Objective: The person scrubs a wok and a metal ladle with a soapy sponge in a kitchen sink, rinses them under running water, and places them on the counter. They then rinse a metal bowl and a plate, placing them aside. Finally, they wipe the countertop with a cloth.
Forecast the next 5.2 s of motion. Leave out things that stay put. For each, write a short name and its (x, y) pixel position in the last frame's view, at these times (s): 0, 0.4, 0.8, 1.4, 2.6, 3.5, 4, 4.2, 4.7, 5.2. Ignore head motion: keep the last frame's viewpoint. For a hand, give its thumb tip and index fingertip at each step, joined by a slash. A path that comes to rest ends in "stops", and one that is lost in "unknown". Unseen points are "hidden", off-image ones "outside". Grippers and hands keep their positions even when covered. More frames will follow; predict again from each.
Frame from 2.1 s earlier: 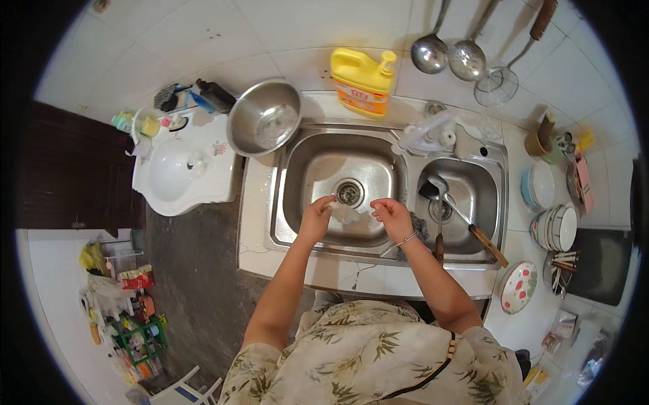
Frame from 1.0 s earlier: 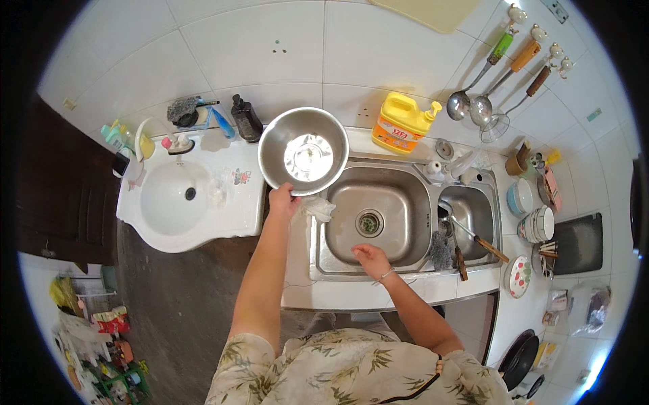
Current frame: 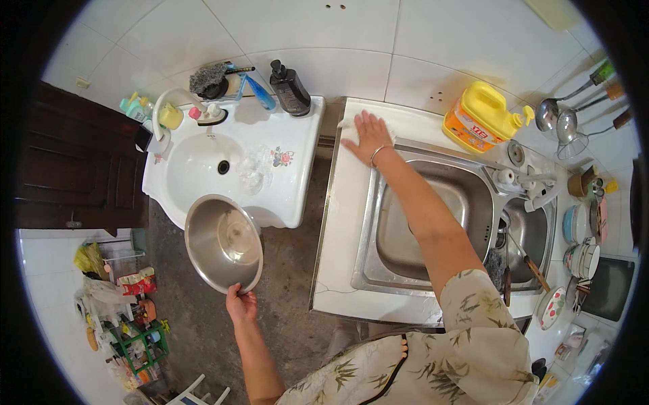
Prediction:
white cloth: (355, 124) (318, 246) (384, 287) (385, 265) hidden (525, 299) (534, 330) (532, 318) (549, 300) (555, 332)
steel bowl: (223, 244) (266, 217) (350, 199) (348, 195) (348, 195) (348, 195) (348, 195) (348, 195) (348, 195) hidden
strawberry-patterned plate: (552, 308) (552, 308) (552, 308) (552, 308) (552, 308) (552, 308) (553, 305) (561, 290) (532, 261) (533, 268)
left hand: (237, 284)/(236, 287) (261, 249)/(262, 249) (322, 216)/(325, 217) (301, 243)/(308, 241) (410, 291)/(411, 284) (499, 312)/(500, 305) (537, 297)/(536, 296) (537, 282)/(536, 280) (497, 264)/(495, 259) (503, 272)/(501, 265)
right hand: (344, 141)/(358, 117) (307, 270)/(322, 235) (367, 303)/(387, 278) (388, 271)/(391, 257) (443, 308)/(453, 294) (516, 308)/(523, 298) (533, 332)/(533, 330) (523, 325)/(530, 320) (542, 300)/(550, 298) (556, 324)/(555, 333)

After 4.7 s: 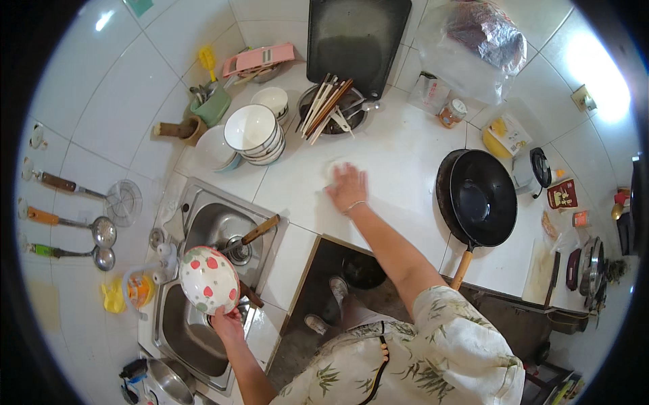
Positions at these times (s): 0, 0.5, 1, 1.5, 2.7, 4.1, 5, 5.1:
white cloth: (338, 171) (418, 130) (420, 144) (372, 166) (496, 263) (488, 264) (495, 258) (485, 269)
strawberry-patterned plate: (210, 280) (228, 265) (238, 239) (241, 249) (359, 287) (359, 316) (370, 342) (374, 338)
left hand: (221, 305)/(223, 300) (233, 296)/(232, 290) (238, 273)/(239, 269) (238, 279)/(240, 273) (332, 305)/(333, 299) (341, 331)/(344, 324) (349, 356)/(351, 349) (354, 351)/(357, 346)
right hand: (329, 188)/(337, 167) (405, 130)/(423, 126) (422, 150)/(418, 141) (359, 172)/(379, 159) (487, 266)/(499, 259) (479, 277)/(492, 261) (483, 269)/(496, 257) (476, 282)/(488, 265)

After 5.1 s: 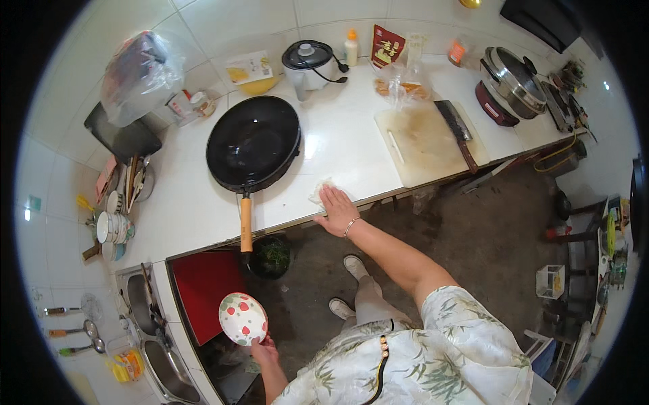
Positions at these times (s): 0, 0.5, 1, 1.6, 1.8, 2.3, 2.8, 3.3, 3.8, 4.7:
white cloth: (324, 193) (385, 183) (332, 124) (342, 198) (365, 183) stops
strawberry-patterned plate: (243, 319) (257, 301) (267, 303) (277, 295) (289, 292) (348, 263) (438, 259) (438, 208) (430, 191) hidden
left hand: (257, 337)/(260, 331) (270, 317)/(274, 311) (282, 320)/(283, 317) (289, 315)/(289, 310) (297, 314)/(297, 308) (343, 289)/(345, 284) (424, 272)/(427, 278) (433, 228)/(433, 227) (422, 194)/(421, 195) (431, 206)/(428, 207)
right hand: (317, 214)/(326, 187) (369, 206)/(388, 180) (325, 148)/(330, 124) (341, 220)/(339, 191) (361, 204)/(369, 176) (389, 226)/(388, 221) (455, 261)/(455, 267) (473, 242)/(466, 241) (473, 259)/(470, 260) (464, 168)/(467, 157)

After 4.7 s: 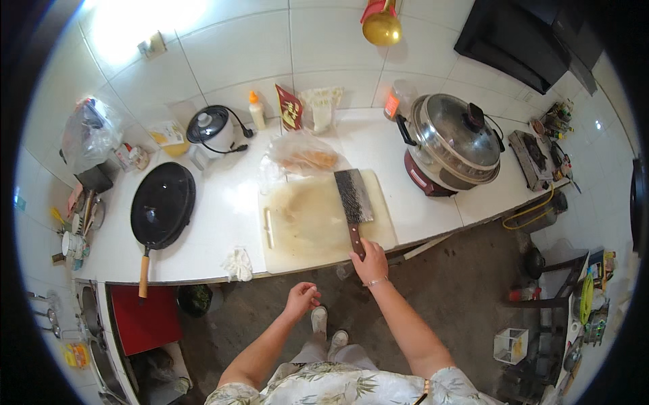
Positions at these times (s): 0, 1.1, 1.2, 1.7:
cleaver with wooden handle: (354, 204) (366, 189) stops
clear plastic bag of orange-brown food: (302, 157) (301, 166) (301, 165) (309, 173)
left hand: (314, 287)/(315, 286) (316, 203)/(321, 193) (299, 179)/(296, 163) (266, 170)/(270, 169)
right hand: (355, 252)/(364, 239) (322, 181)/(320, 179) (328, 182)/(327, 183) (351, 164)/(347, 164)

